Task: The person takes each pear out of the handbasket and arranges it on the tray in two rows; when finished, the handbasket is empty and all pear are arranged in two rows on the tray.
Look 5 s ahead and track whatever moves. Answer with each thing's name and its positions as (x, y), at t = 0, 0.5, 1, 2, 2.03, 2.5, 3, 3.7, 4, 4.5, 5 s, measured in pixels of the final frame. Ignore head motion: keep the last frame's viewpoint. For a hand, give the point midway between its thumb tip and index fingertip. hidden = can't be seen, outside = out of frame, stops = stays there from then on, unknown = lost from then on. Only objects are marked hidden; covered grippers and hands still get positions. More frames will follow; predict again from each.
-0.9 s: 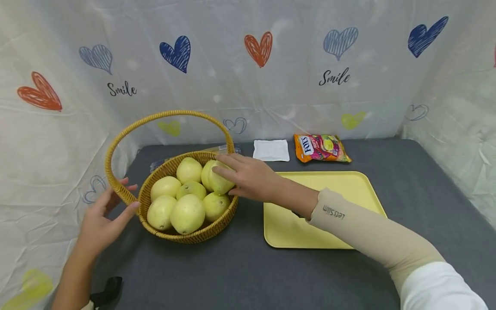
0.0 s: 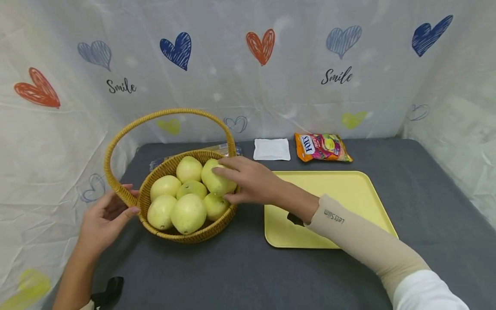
yellow-green pear: (220, 177) (248, 167) (268, 170) (275, 175) stops
yellow-green pear: (188, 214) (188, 214) (188, 214) (188, 214) (188, 214) (188, 214) (188, 214) (195, 215) (198, 214) (212, 196) (229, 183)
right hand: (217, 184) (249, 162) (265, 161) (274, 165) (274, 165) (253, 166) (200, 213) (192, 220) (197, 217) (215, 195) (232, 177)

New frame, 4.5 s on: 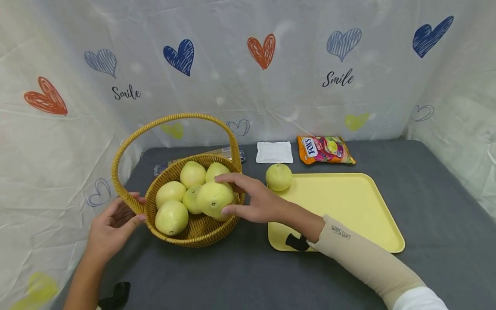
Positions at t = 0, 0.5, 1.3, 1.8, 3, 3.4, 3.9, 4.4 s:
yellow-green pear: (215, 199) (232, 185) (267, 165) (287, 158) (306, 174) stops
right hand: (218, 198) (235, 180) (269, 157) (288, 149) (305, 166) (305, 169) (305, 163) (279, 165)

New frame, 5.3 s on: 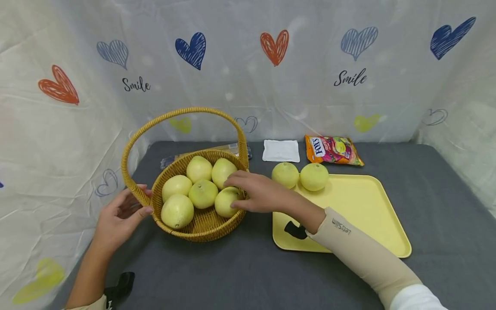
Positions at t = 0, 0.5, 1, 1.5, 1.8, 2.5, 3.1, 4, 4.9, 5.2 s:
yellow-green pear: (229, 202) (227, 203) (225, 204) (225, 197) (225, 196) (242, 186) (277, 177) (321, 164) (343, 166) (346, 170)
right hand: (225, 197) (219, 205) (216, 204) (214, 194) (214, 189) (235, 177) (274, 168) (320, 152) (341, 157) (343, 160)

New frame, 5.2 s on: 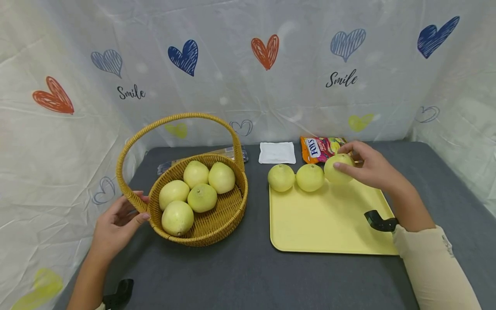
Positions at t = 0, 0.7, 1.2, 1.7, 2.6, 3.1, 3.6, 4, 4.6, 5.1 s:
right hand: (336, 159) (335, 166) (334, 168) (333, 169) (310, 160) (233, 190) (199, 198) (198, 198) (198, 198) (197, 193)

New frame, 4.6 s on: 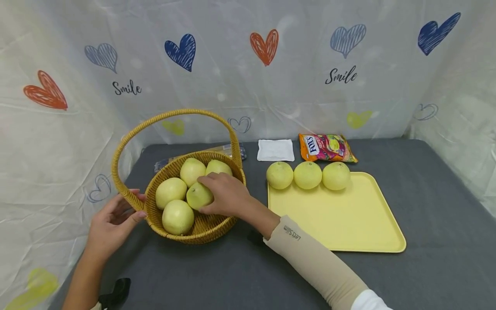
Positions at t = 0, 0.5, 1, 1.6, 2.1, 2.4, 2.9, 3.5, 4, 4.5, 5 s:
yellow-green pear: (201, 195) (199, 192) (204, 197) (217, 200) (233, 199) (247, 198) (284, 178) (323, 172) (353, 169) (368, 173) (366, 177)
right hand: (196, 196) (195, 191) (199, 196) (213, 199) (229, 199) (243, 197) (279, 180) (317, 174) (347, 167) (360, 172) (359, 174)

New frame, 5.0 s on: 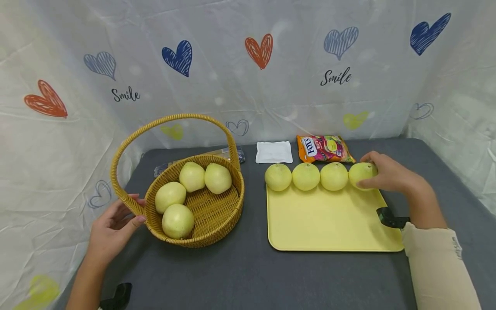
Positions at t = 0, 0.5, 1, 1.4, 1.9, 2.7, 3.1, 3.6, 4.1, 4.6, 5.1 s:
right hand: (357, 173) (356, 171) (355, 171) (348, 163) (275, 168) (205, 176) (210, 180) (203, 185) (202, 184) (206, 182) (216, 181)

